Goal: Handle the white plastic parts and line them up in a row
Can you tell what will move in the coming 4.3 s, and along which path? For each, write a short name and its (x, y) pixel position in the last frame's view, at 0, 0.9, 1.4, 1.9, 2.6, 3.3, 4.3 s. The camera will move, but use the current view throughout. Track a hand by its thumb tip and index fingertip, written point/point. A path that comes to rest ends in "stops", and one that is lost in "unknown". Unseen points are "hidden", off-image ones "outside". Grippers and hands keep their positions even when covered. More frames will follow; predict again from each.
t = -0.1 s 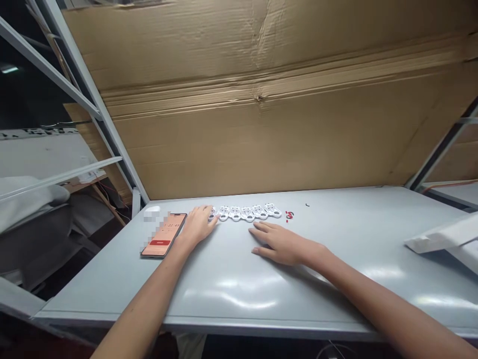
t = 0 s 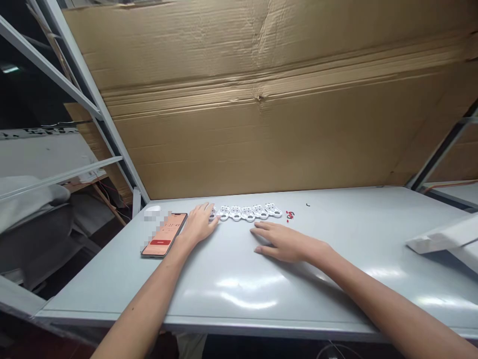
white plastic part: (213, 213) (247, 238) (245, 234) (245, 234) (245, 233) (244, 231) (249, 232)
left hand: (217, 215)/(215, 208) (256, 252)/(257, 218) (250, 245)/(253, 221) (251, 245)/(253, 227) (250, 243)/(250, 226) (247, 241)/(247, 227) (252, 241)/(248, 230)
right hand: (255, 249)/(252, 241) (290, 219)/(292, 227) (287, 218)/(285, 223) (282, 224)/(281, 231) (259, 221)/(256, 223) (257, 215)/(257, 218) (252, 228)/(249, 232)

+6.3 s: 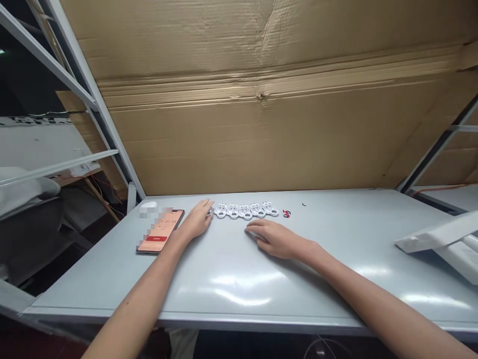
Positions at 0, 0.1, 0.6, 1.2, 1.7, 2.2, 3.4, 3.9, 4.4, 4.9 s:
white plastic part: (221, 211) (221, 211) (224, 215) (221, 218) (227, 228) (246, 230) (249, 231) (248, 231) stops
small red piece: hidden hidden hidden hidden (280, 200) (255, 215) hidden hidden hidden hidden
left hand: (212, 215)/(214, 203) (216, 216)/(218, 204) (226, 219)/(229, 215) (227, 228)/(220, 215) (231, 234)/(224, 227) (250, 242)/(244, 226) (246, 237)/(248, 224) (246, 237)/(248, 226) (245, 238)/(246, 226) (251, 244)/(247, 233)
right hand: (259, 239)/(243, 236) (258, 239)/(244, 237) (281, 209)/(275, 209) (286, 213)/(284, 214) (280, 200)/(279, 201) (254, 215)/(251, 214) (254, 227)/(248, 230) (253, 226)/(249, 228) (253, 227)/(248, 230) (252, 232)/(249, 240)

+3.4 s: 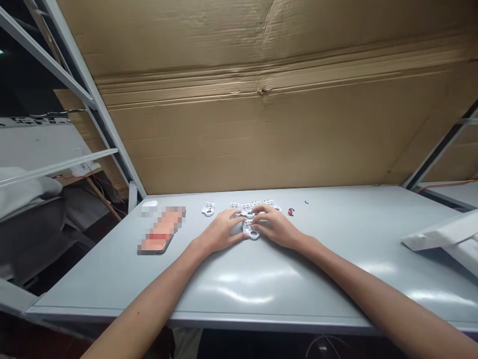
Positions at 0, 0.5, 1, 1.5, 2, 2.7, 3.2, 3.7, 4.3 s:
white plastic part: (251, 229) (250, 229) (250, 230) (247, 231) (222, 211) (220, 209) stops
white plastic part: (235, 205) (235, 205) (235, 205) (235, 205) (235, 205) (235, 205) (235, 209) (237, 213) (238, 220)
left hand: (248, 235)/(250, 223) (248, 236)/(250, 224) (246, 237)/(248, 224) (253, 243)/(248, 231) (227, 218)/(224, 205) (223, 216)/(219, 202) (241, 226)/(243, 213) (241, 227)/(244, 224) (240, 228)/(243, 216)
right hand: (256, 225)/(250, 229) (255, 224)/(251, 226) (255, 225)/(249, 229) (254, 230)/(251, 239) (255, 233)/(250, 236) (256, 232)/(252, 236) (288, 210)/(295, 216) (292, 209)/(292, 213) (289, 205)/(286, 208)

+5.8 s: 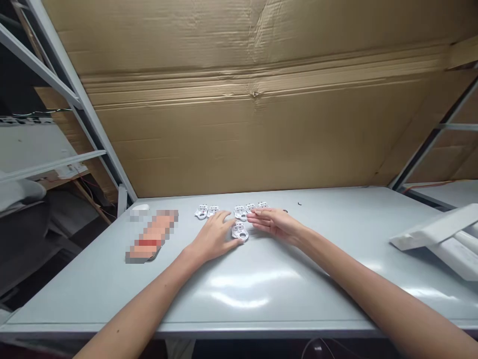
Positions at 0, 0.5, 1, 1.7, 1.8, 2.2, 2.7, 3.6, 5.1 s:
white plastic part: (240, 232) (243, 234) (245, 236) (245, 235) (245, 235) (239, 236) (227, 221) (224, 209) (224, 209)
white plastic part: (240, 212) (240, 212) (240, 212) (240, 212) (240, 212) (240, 212) (240, 212) (240, 212) (244, 228)
left hand: (241, 241)/(239, 225) (244, 245)/(243, 228) (247, 245)/(248, 230) (245, 241)/(247, 229) (244, 241)/(246, 230) (247, 245)/(244, 232) (230, 228)/(230, 215) (239, 238)/(236, 227) (243, 240)/(245, 222)
right hand: (253, 213)/(252, 212) (250, 222)/(246, 225) (246, 231)/(245, 234) (249, 234)/(243, 238) (250, 234)/(243, 239) (248, 240)/(236, 242) (247, 239)/(240, 238) (247, 242)/(246, 243) (288, 213)/(284, 217)

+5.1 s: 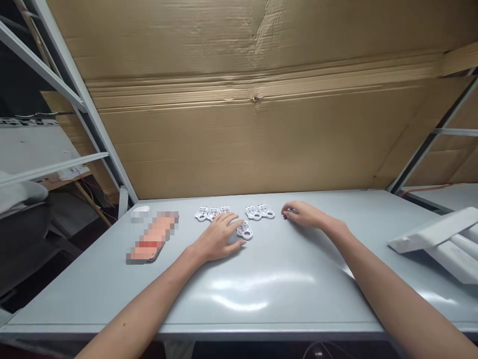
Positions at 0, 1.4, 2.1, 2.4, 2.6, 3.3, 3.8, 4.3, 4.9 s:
white plastic part: (244, 230) (246, 231) (242, 233) (243, 232) (244, 234) (241, 231) (242, 229) (241, 220) (238, 214)
small red piece: hidden (259, 210) (250, 215) (248, 221) hidden hidden hidden hidden hidden
left hand: (243, 243)/(245, 224) (247, 245)/(250, 243) (239, 240)/(238, 224) (241, 242)/(240, 227) (240, 241)/(241, 229) (239, 237)/(240, 226) (242, 241)/(241, 241) (243, 240)/(245, 231) (239, 233)/(242, 221)
right hand: (288, 216)/(284, 219) (260, 206)/(258, 207) (251, 217)/(249, 220) (249, 222)/(247, 226) (247, 228)/(244, 231) (250, 232)/(242, 232) (251, 231)/(243, 230) (250, 232)/(243, 229) (253, 230)/(246, 220)

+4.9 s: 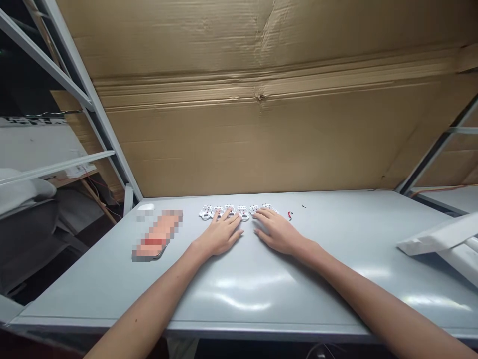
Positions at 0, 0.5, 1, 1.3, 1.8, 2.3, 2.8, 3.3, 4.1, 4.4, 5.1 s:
white plastic part: (255, 209) (258, 216) (260, 221) (246, 234) (246, 234) (246, 234) (246, 233) (246, 233) stops
small red piece: (290, 217) (290, 217) (290, 217) (290, 217) (283, 212) (276, 206) (264, 213) (260, 213) (251, 227) hidden hidden
left hand: (243, 231)/(246, 220) (247, 240)/(246, 239) (240, 231)/(243, 228) (230, 227)/(241, 221) (246, 241)/(245, 225) (246, 241)/(243, 229) (246, 240)/(245, 227) (247, 241)/(245, 227) (247, 242)/(248, 228) stops
right hand: (257, 229)/(250, 219) (260, 224)/(255, 225) (257, 230)/(252, 218) (256, 229)/(249, 219) (292, 216)/(292, 222) (277, 207)/(276, 210) (263, 211)/(261, 210) (263, 210)/(261, 211) (254, 225)/(250, 227) (254, 232)/(247, 236) (255, 240)/(248, 229)

